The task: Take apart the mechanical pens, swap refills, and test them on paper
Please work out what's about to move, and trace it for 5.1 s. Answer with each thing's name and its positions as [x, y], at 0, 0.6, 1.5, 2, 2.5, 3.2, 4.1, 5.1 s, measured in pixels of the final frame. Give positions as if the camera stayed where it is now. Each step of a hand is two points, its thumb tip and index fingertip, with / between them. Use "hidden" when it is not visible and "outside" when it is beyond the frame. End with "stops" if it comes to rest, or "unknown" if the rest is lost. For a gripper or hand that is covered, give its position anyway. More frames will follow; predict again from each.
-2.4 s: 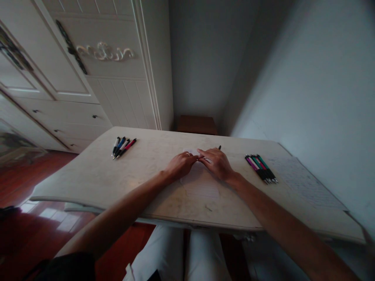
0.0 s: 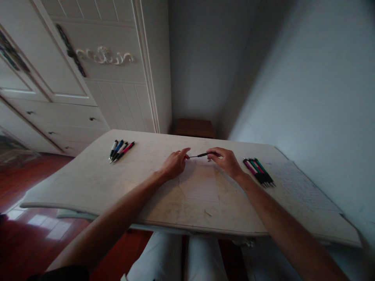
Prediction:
pink pen: [187, 158] [189, 160] [192, 157] [192, 157] [194, 151] stops
left hand: [183, 160]/[190, 149] [189, 163]/[196, 151] [194, 161]/[190, 160] [195, 158]/[191, 150] [187, 149]/[187, 151] [188, 147]/[185, 145] [189, 149]/[188, 150] [187, 145]/[185, 151]
right hand: [208, 155]/[205, 153] [201, 160]/[199, 158] [205, 155]/[204, 157] [205, 153]/[205, 159] [208, 151]/[208, 155] stops

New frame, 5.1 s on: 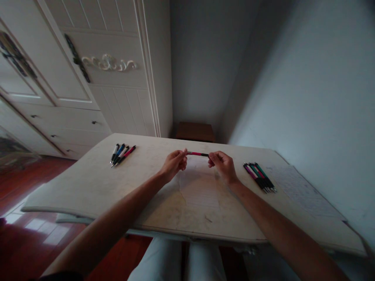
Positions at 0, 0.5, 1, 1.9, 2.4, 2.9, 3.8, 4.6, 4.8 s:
pink pen: [196, 154] [196, 153] [196, 153] [195, 154] [196, 154] [196, 155] [196, 156] [179, 159] [178, 159]
left hand: [188, 150]/[186, 156] [188, 150]/[186, 154] [188, 152]/[185, 148] [190, 155]/[188, 151] [190, 156]/[187, 151] [191, 157]/[189, 153] [191, 156]/[190, 153] [174, 141]/[179, 148] [173, 140]/[178, 148]
right hand: [210, 153]/[210, 161] [210, 154]/[210, 161] [210, 153]/[211, 160] [209, 154]/[210, 161] [210, 154]/[210, 161] [210, 154]/[210, 160] [209, 155]/[210, 163] [211, 153]/[210, 157] [208, 162]/[207, 159]

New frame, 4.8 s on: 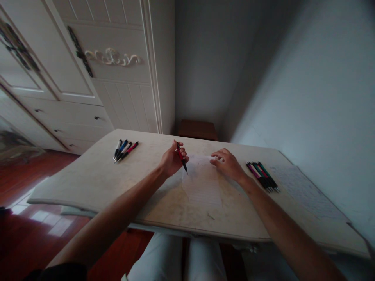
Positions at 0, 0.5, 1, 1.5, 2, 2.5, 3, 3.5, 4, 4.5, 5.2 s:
pink pen: [181, 156] [182, 155] [191, 150] [193, 150] [195, 152] stops
left hand: [176, 137]/[181, 145] [179, 138]/[183, 141] [184, 145]/[182, 144] [186, 147]/[185, 146] [188, 149]/[187, 147] [190, 147]/[188, 152] [188, 146]/[186, 150] [188, 146]/[186, 149] [189, 149]/[186, 147] [191, 151]/[188, 144] [188, 147]/[187, 149]

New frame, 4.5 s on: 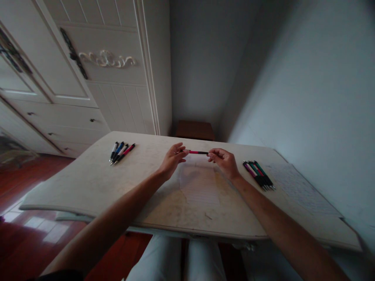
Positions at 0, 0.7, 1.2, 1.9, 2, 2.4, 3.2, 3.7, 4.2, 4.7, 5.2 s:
pink pen: [195, 152] [194, 152] [197, 154] [197, 155] [197, 155] [196, 154] [172, 162] [176, 162] [178, 161] [182, 165] [183, 166]
left hand: [188, 152]/[184, 145] [185, 148]/[184, 150] [192, 157]/[191, 154] [192, 156]/[191, 156] [192, 156]/[190, 155] [189, 151]/[188, 150] [170, 144]/[170, 148] [173, 146]/[179, 145] [174, 146]/[182, 145] [180, 149]/[189, 150] [182, 148]/[192, 151]
right hand: [209, 154]/[209, 154] [209, 153]/[209, 153] [213, 153]/[213, 153] [213, 153]/[211, 158] [212, 154]/[211, 159] [208, 155]/[209, 164] [211, 152]/[207, 162] [210, 153]/[206, 164] stops

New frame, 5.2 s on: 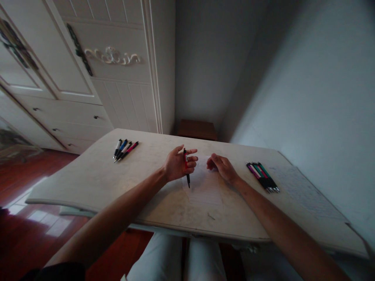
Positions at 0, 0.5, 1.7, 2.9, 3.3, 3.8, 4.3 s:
left hand: [186, 147]/[196, 151] [187, 150]/[196, 150] [186, 152]/[197, 151] [185, 151]/[196, 150] [184, 149]/[193, 149] [182, 147]/[190, 147] [182, 148]/[190, 146]

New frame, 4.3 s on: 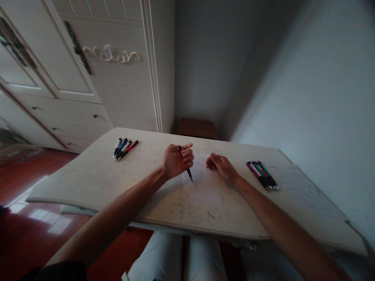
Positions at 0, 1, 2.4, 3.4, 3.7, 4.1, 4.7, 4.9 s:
pink pen: [185, 162] [184, 156] [216, 166] [216, 159] [213, 159] [209, 163] stops
left hand: [182, 146]/[190, 145] [177, 140]/[187, 140] [185, 141]/[198, 143] [190, 167]/[192, 158] stops
right hand: [211, 154]/[207, 165] [217, 150]/[212, 162] [201, 172]/[203, 171] [205, 159]/[205, 160] [203, 160]/[205, 168] [198, 165]/[198, 170] stops

